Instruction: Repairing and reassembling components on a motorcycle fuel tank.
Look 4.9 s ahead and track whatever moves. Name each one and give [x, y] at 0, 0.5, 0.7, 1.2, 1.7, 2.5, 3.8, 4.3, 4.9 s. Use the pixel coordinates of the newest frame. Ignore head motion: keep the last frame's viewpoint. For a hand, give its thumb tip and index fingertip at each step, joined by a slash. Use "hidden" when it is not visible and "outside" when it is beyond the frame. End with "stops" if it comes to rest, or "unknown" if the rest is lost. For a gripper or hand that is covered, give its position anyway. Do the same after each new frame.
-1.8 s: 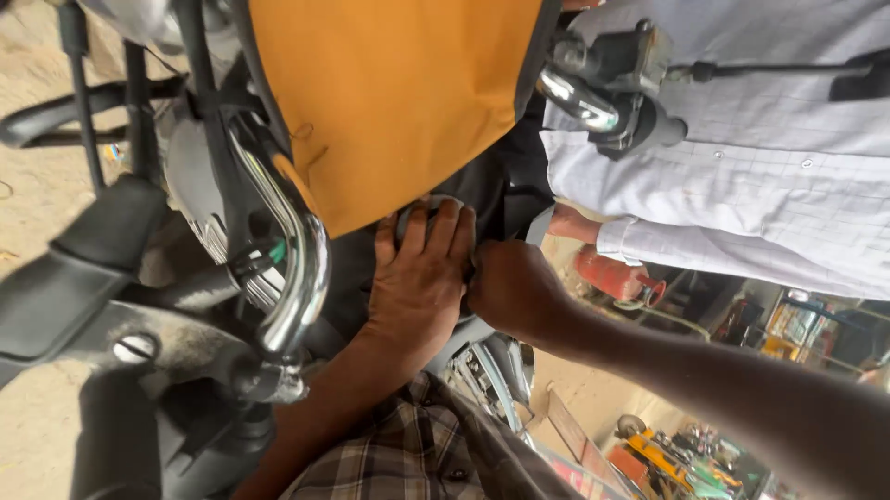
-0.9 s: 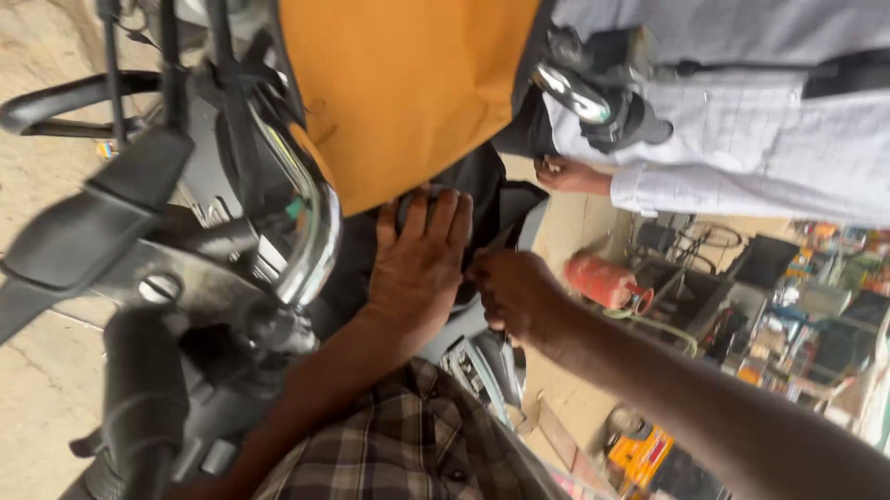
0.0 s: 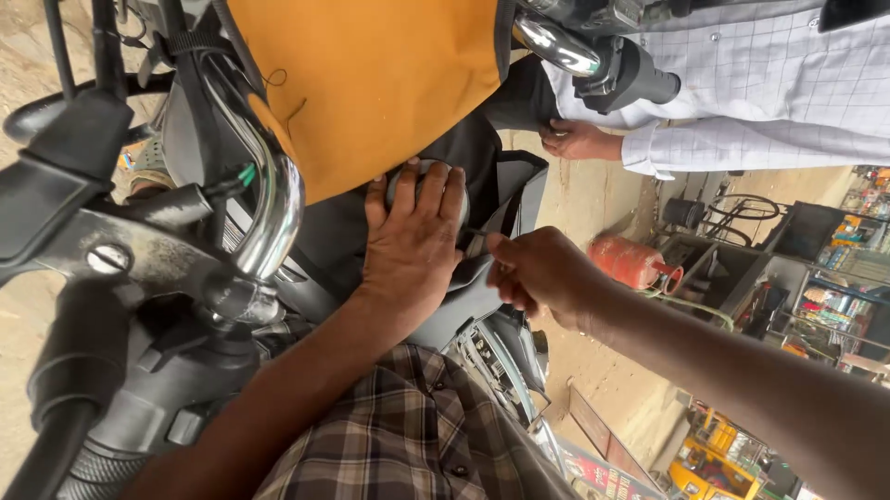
black tank cover with orange-lined flap: [470, 181] [464, 185] [467, 181] [470, 180] [422, 284] [427, 286] [434, 309] [432, 301] [438, 295]
left hand: [457, 255]/[453, 172] [454, 262]/[448, 175] [454, 261]/[445, 174] [456, 260]/[453, 169] [376, 385]/[400, 349] [436, 356]/[440, 349] [428, 261]/[427, 257] [448, 261]/[446, 244] [433, 253]/[435, 252]
right hand: [498, 241]/[523, 255] [479, 257]/[501, 240] [489, 265]/[536, 227] [483, 294]/[509, 235] [473, 259]/[525, 259] [510, 244]/[503, 237] [456, 271]/[444, 258] [447, 283]/[461, 257] [487, 217]/[459, 220]

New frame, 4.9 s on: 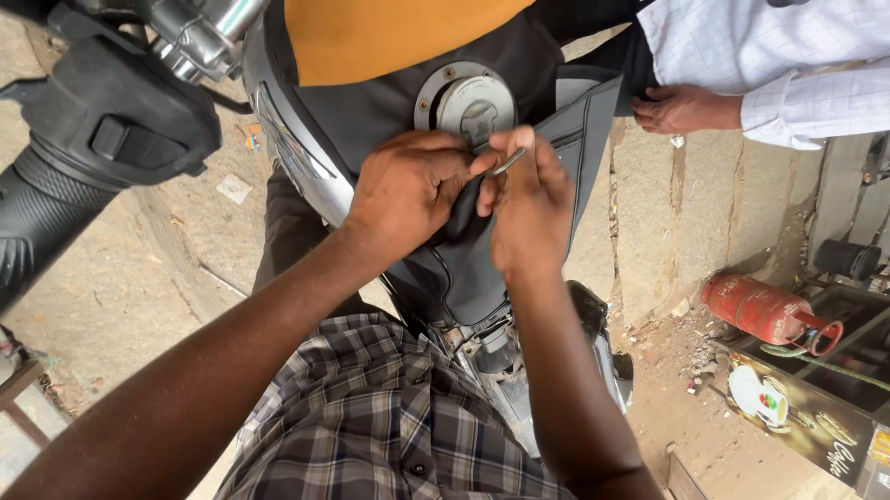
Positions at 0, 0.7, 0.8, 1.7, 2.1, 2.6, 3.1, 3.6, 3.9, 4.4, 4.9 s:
metal Allen key: [509, 161] [478, 178] [472, 175] [493, 173] [496, 161] [488, 176] [472, 171] [502, 167] stops
black tank cover with orange-lined flap: [466, 222] [436, 215] [436, 208] [462, 226] [456, 227] [465, 224] [461, 220] [464, 222] [465, 203] [466, 209] [460, 215]
left hand: [465, 175]/[465, 171] [450, 331]/[456, 295] [447, 324]/[454, 291] [441, 253]/[394, 103] [437, 247]/[399, 106] [439, 246]/[399, 101] [434, 244]/[401, 101] [424, 233]/[401, 102] [412, 169]/[397, 97] [411, 171]/[394, 80] [431, 178]/[394, 96]
right hand: [527, 135]/[497, 140] [468, 203]/[486, 172] [492, 193]/[484, 163] [499, 237]/[517, 195] [483, 169]/[497, 136] [513, 194]/[500, 158] [488, 153]/[485, 153] [509, 206]/[536, 183] [433, 256]/[435, 210] [453, 275]/[460, 241] [434, 272]/[448, 203]

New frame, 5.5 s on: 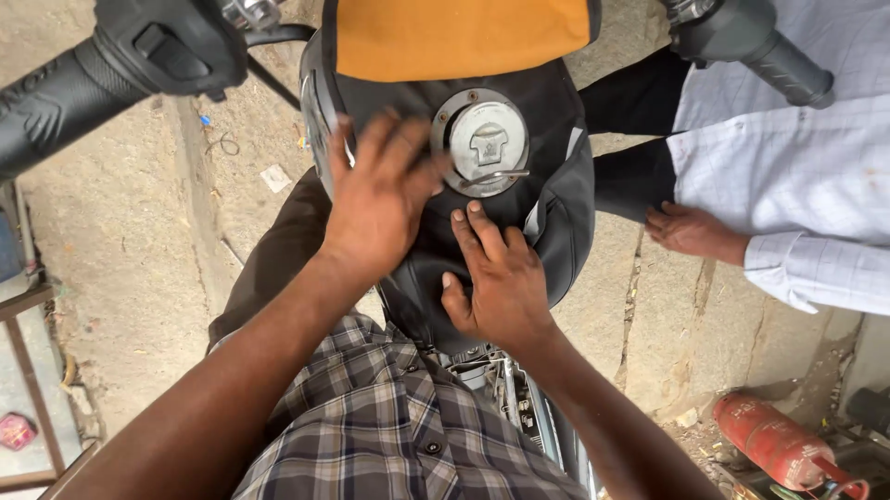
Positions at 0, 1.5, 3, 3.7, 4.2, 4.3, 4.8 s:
metal Allen key: [498, 175] [484, 182] hidden [485, 207] [499, 190] [480, 191] hidden
black tank cover with orange-lined flap: [445, 222] [478, 236] [473, 247] [474, 249] [480, 244] [476, 244] [472, 248]
left hand: [426, 201]/[434, 146] [434, 252]/[459, 202] [430, 251]/[456, 201] [433, 249]/[459, 204] [429, 249]/[457, 205] stops
right hand: [452, 277]/[460, 216] [490, 194]/[514, 177] [438, 224]/[508, 173] [480, 177]/[482, 235] [517, 155]/[540, 216] [474, 221]/[548, 176] [460, 253]/[498, 195]

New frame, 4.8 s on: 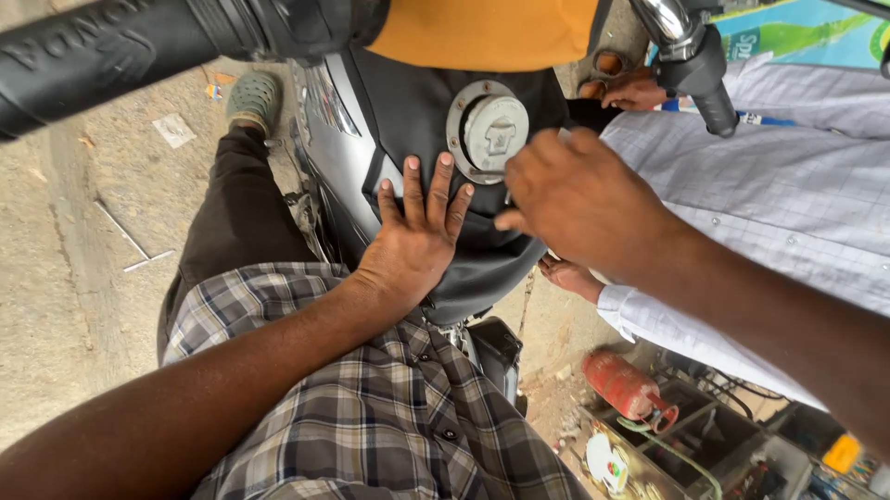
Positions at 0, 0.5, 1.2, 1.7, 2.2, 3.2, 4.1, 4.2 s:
metal Allen key: hidden hidden [500, 168] [521, 165] [542, 161] hidden hidden hidden
black tank cover with orange-lined flap: [477, 222] [476, 219] [480, 221] [483, 219] [486, 222] [463, 242] [461, 209] [465, 198]
left hand: [429, 223]/[460, 179] [430, 223]/[461, 181] [434, 221]/[463, 177] [438, 223]/[468, 184] [455, 221]/[455, 186] [518, 176]/[520, 171] [472, 11]/outside [495, 36]/[530, 28]
right hand: [499, 227]/[537, 177] [495, 148]/[538, 159] [498, 174]/[532, 178] [524, 189]/[522, 169] [567, 176]/[566, 164] [550, 170]/[554, 176] [543, 90]/[545, 84] [550, 94]/[538, 81]

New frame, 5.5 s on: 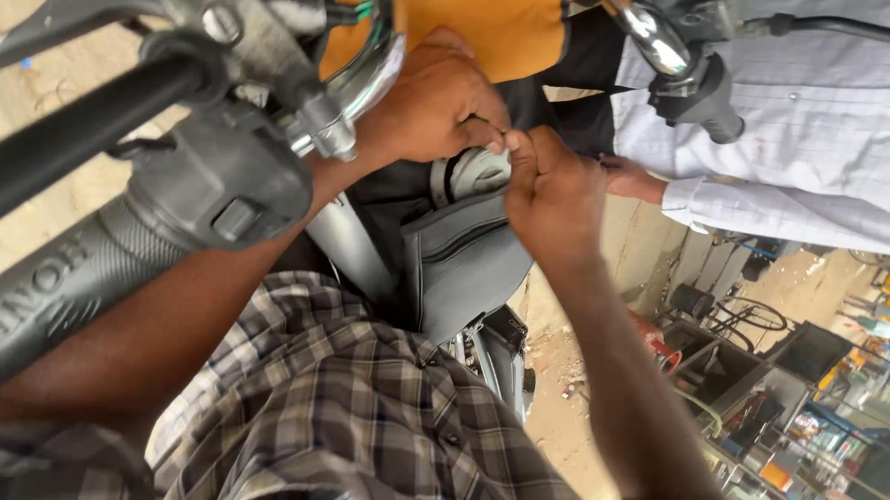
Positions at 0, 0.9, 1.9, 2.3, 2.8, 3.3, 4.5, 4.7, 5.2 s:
metal Allen key: hidden hidden hidden hidden [121, 372] outside hidden hidden hidden
second metal Allen key: hidden hidden hidden [463, 346] [506, 350] outside hidden hidden hidden
left hand: [505, 160]/[497, 147] [513, 165]/[500, 166] [420, 406]/[428, 373] [313, 421]/[314, 400] [69, 467]/[82, 435] outside unknown
right hand: [520, 132]/[532, 165] [524, 163]/[529, 202] [503, 380]/[485, 369] [479, 347]/[472, 356] [496, 340]/[488, 340] outside unknown

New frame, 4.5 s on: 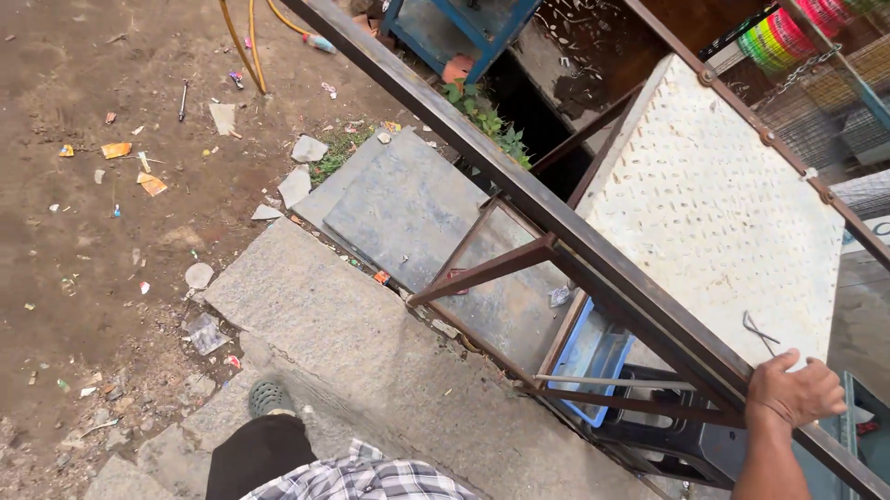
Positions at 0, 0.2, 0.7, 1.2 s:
right hand: [786, 361]/[799, 365] [740, 333]/[751, 338] outside/[388, 1] outside/[349, 9]

